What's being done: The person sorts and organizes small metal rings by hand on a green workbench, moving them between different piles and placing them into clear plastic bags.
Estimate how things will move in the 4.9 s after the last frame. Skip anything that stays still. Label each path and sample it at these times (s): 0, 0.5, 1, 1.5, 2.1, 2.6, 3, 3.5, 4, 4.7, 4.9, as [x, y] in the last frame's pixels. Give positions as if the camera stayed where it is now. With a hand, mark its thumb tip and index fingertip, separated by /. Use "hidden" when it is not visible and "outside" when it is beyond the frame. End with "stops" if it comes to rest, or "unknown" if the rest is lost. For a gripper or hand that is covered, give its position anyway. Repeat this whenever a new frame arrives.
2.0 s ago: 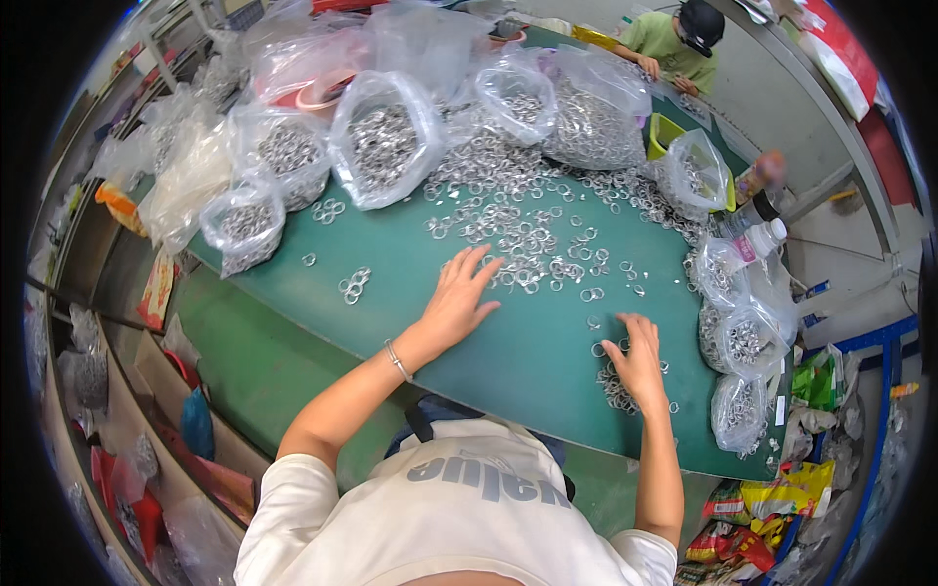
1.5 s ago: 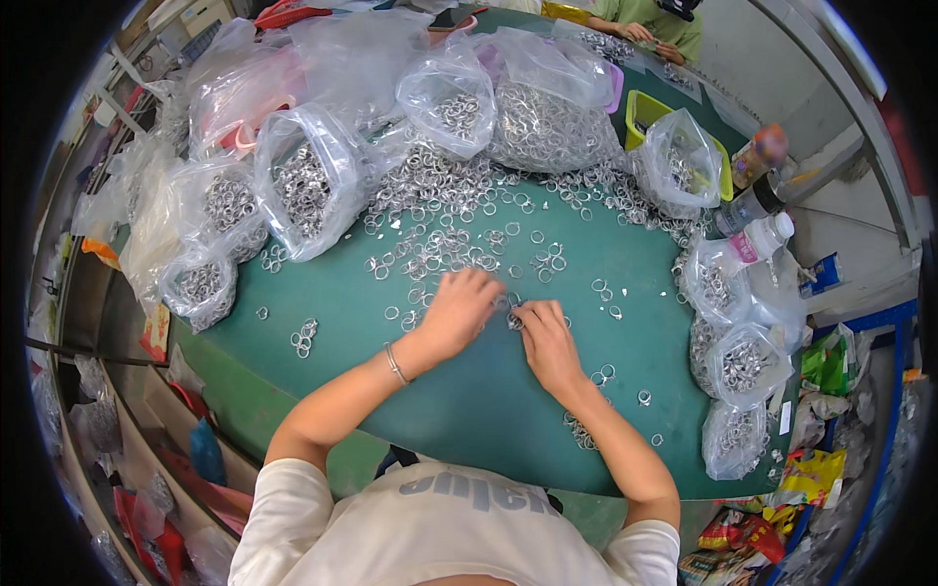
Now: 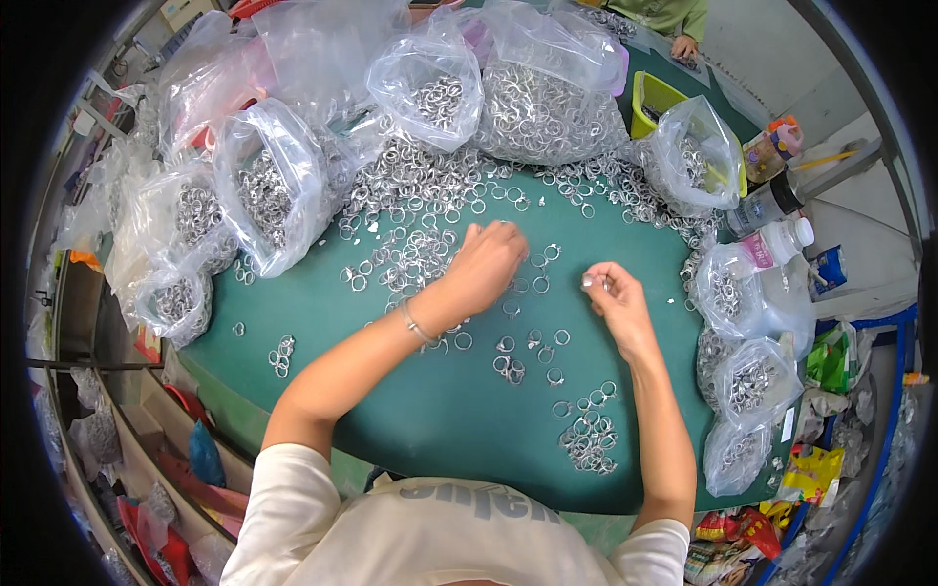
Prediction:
small bunch of silver rings: hidden hidden hidden hidden [469, 417] [475, 414] [474, 414] [459, 422] [450, 429] stops
silver ring with ornament: [561, 337] [559, 335] [624, 340] [616, 406] [644, 413] stops
left hand: [511, 265]/[518, 255] [498, 325]/[510, 313] [518, 302]/[520, 286] [479, 330]/[492, 320] [445, 402]/[458, 380] [470, 421]/[480, 402] [467, 432]/[483, 421] [454, 443]/[456, 435] [448, 339]/[453, 313] [392, 320]/[398, 316] [392, 332]/[401, 323]
right hand: [584, 288]/[582, 280] [568, 335]/[572, 316] [640, 327]/[624, 326] [623, 405]/[611, 379] [489, 428]/[485, 398] [560, 359]/[560, 349] [541, 351]/[541, 333] [492, 380]/[486, 369] [484, 307]/[483, 294] [484, 319]/[483, 283] [429, 336]/[420, 308]

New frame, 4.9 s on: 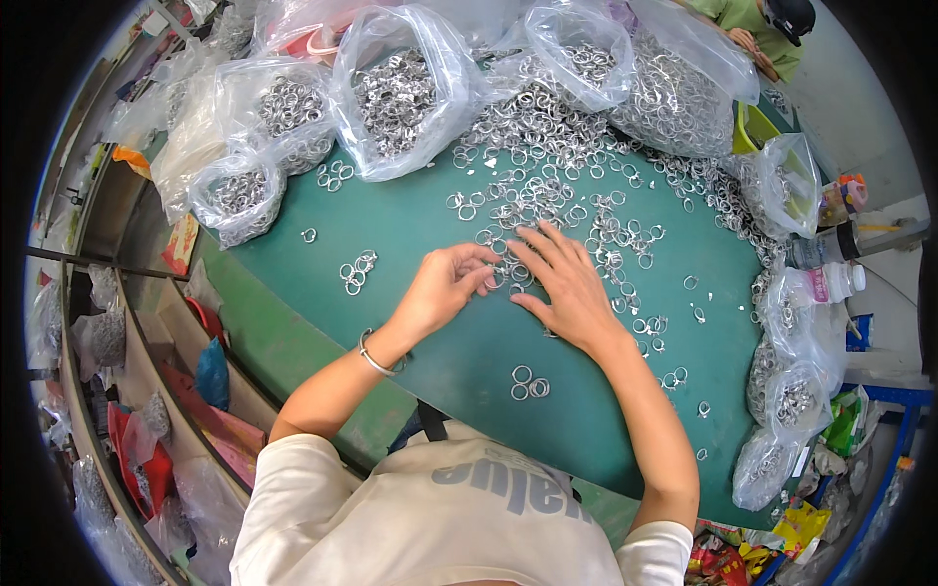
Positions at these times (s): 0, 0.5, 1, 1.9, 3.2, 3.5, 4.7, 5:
small bunch of silver rings: [528, 384] [528, 384] [528, 384] hidden [362, 293] hidden hidden hidden
left hand: [488, 271]/[497, 265] [478, 294]/[486, 280] [489, 282]/[492, 256] [522, 391]/[534, 372] [381, 314]/[378, 292] [323, 232]/[316, 200] [324, 251]/[315, 232] [332, 257]/[320, 232]
right hand: [526, 285]/[527, 252] [549, 267]/[548, 237] [559, 302]/[565, 296] [594, 358]/[593, 336] [374, 238]/[372, 200] [353, 196]/[355, 160] [402, 283]/[391, 254] [499, 302]/[487, 261]

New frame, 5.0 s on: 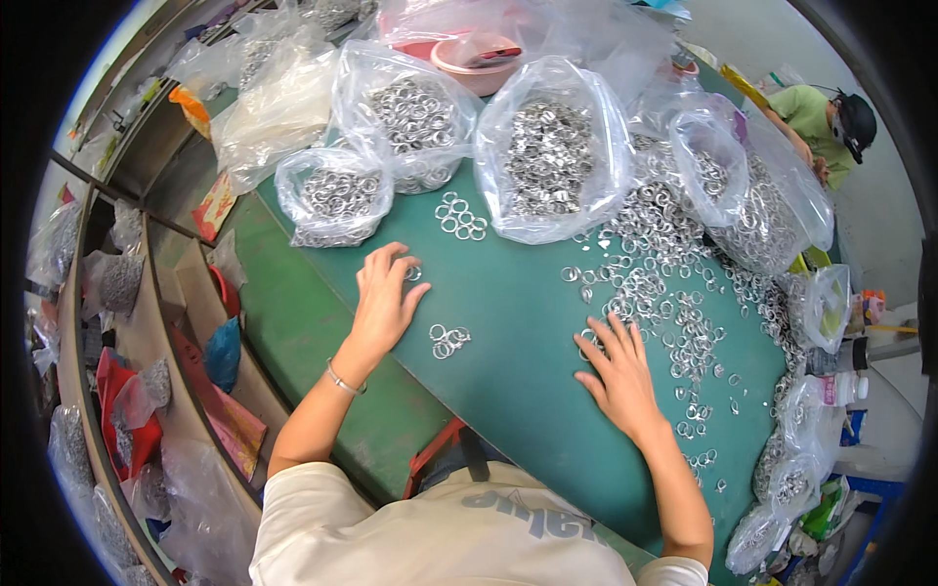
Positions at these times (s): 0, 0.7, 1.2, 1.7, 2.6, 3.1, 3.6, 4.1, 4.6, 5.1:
handful of silver rings: hidden hidden hidden [626, 371] [627, 377] [620, 385] [595, 400] hidden hidden hidden
left hand: [425, 289]/[421, 261] [567, 297]/[579, 279] [508, 338]/[514, 319] [514, 327]/[527, 314] [408, 273]/[411, 263] [440, 245]/[437, 236] [588, 388]/[601, 374] [543, 170]/[552, 125] [637, 292]/[650, 276] [631, 306]/[644, 296]
right hand: [581, 371]/[581, 334] [639, 336]/[656, 301] [634, 326]/[648, 293] [619, 408]/[620, 378] [620, 384]/[629, 364] [616, 393]/[623, 373] [601, 410]/[612, 386] [656, 408]/[676, 381] [635, 370]/[647, 334] [673, 305]/[681, 291]

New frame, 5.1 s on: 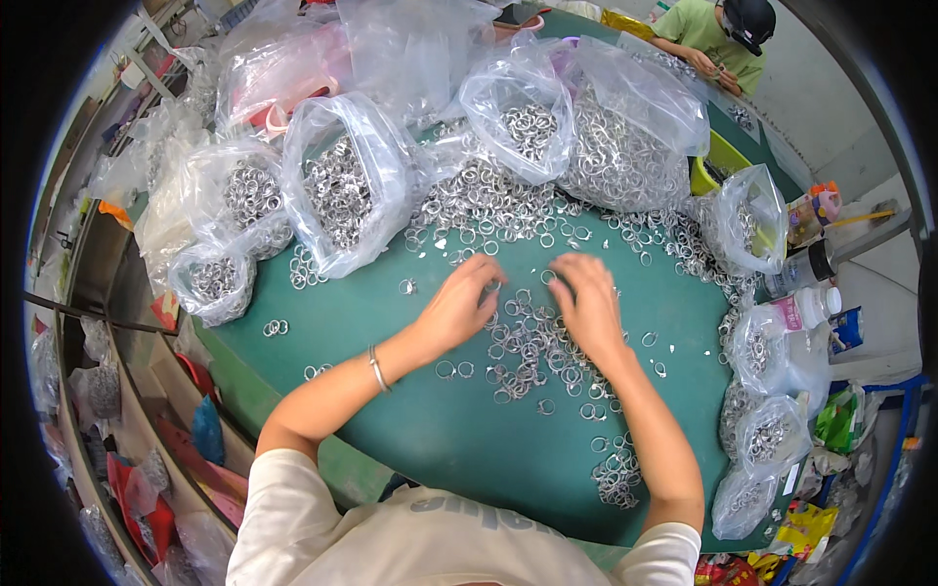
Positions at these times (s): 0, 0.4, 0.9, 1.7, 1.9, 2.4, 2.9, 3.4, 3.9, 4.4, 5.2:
silver ring with ornament: hidden hidden hidden [623, 330] [623, 330] [623, 330] [623, 330] [623, 330] [630, 339] [599, 387] [594, 400]
silver ring: [494, 283] [500, 297] [436, 384] [276, 323] stops
silver ring: hidden [547, 280] [548, 451] [552, 459] [552, 459] [545, 448] [577, 403] hidden hidden hidden hidden
left hand: [499, 294]/[510, 280] [500, 292]/[513, 279] [441, 382]/[454, 362] [264, 316]/[270, 298] [421, 403]/[431, 386] [518, 460]/[533, 438] [508, 467]/[524, 455] [505, 470]/[525, 450] [522, 364]/[547, 348] [592, 387]/[598, 373] [576, 404]/[595, 391]
right hand: [555, 278]/[560, 260] [550, 294]/[553, 288] [552, 459]/[552, 439] [585, 473]/[596, 455] [609, 465]/[620, 449] [548, 456]/[552, 449] [575, 411]/[586, 399] [766, 353]/[778, 347] [627, 349]/[634, 328] [596, 395]/[599, 376] [585, 405]/[595, 385]

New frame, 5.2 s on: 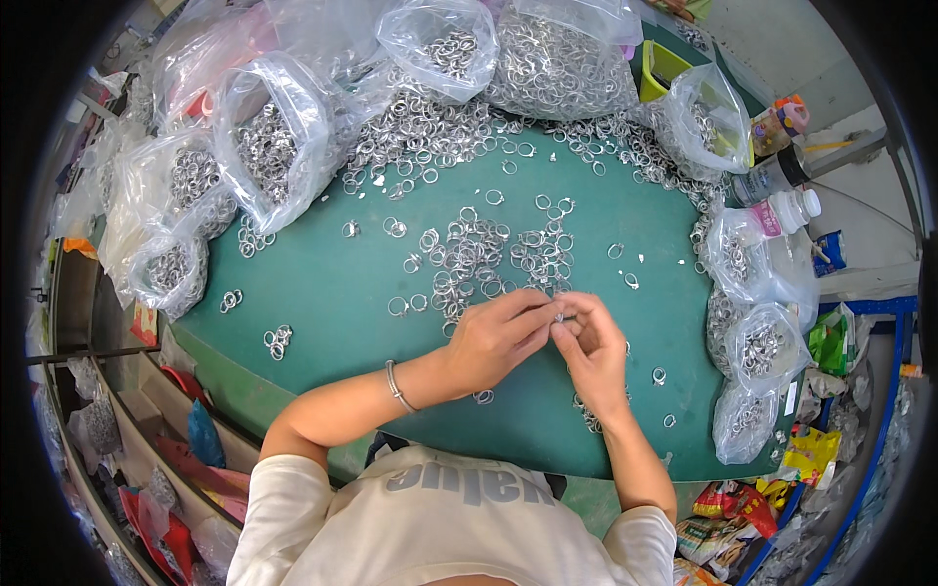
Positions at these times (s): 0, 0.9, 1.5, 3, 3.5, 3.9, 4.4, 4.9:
silver ring with ornament: [560, 316] [560, 338] [556, 364] [554, 368] [549, 386] [581, 353] [661, 390] [650, 398]
silver ring with ornament: [555, 315] [556, 337] [552, 364] [552, 367] [546, 384] [524, 362] [564, 360] [594, 357]
left hand: [542, 324]/[558, 306] [547, 340]/[564, 316] [536, 377]/[553, 337] [541, 378]/[547, 364] [531, 395]/[539, 388] [516, 370]/[522, 362] [570, 384]/[576, 375] [583, 364]/[588, 354]
right hand: [552, 324]/[559, 301] [566, 345]/[570, 332] [545, 379]/[557, 358] [553, 376]/[558, 369] [560, 380]/[556, 371] [589, 347]/[573, 337] [653, 392]/[656, 369] [639, 403]/[648, 385]

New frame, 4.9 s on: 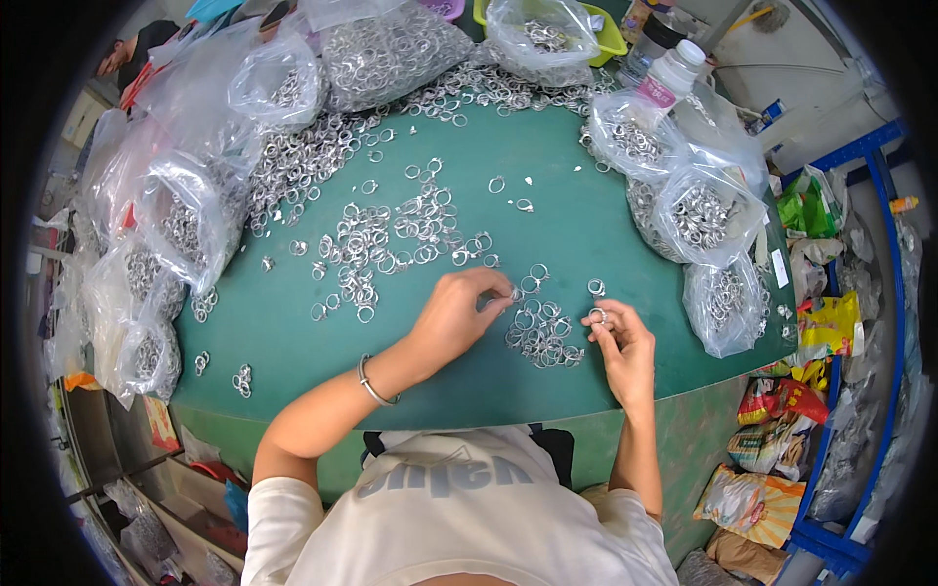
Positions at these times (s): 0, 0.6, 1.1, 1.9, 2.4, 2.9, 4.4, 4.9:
silver ring with ornament: [516, 293] [586, 256] hidden hidden hidden hidden hidden hidden
left hand: [507, 304]/[508, 293] [588, 267]/[595, 248] [687, 224]/[705, 207] [630, 143]/[632, 133] [507, 327]/[548, 303] [491, 297]/[506, 282] [499, 295]/[514, 275] [512, 312]/[537, 290]
right hand: [594, 325]/[595, 304] [590, 330]/[592, 317] [612, 322]/[612, 313] [594, 290]/[594, 273] [613, 311]/[607, 285] [596, 334]/[601, 321] [603, 322]/[606, 313] [636, 330]/[638, 315]

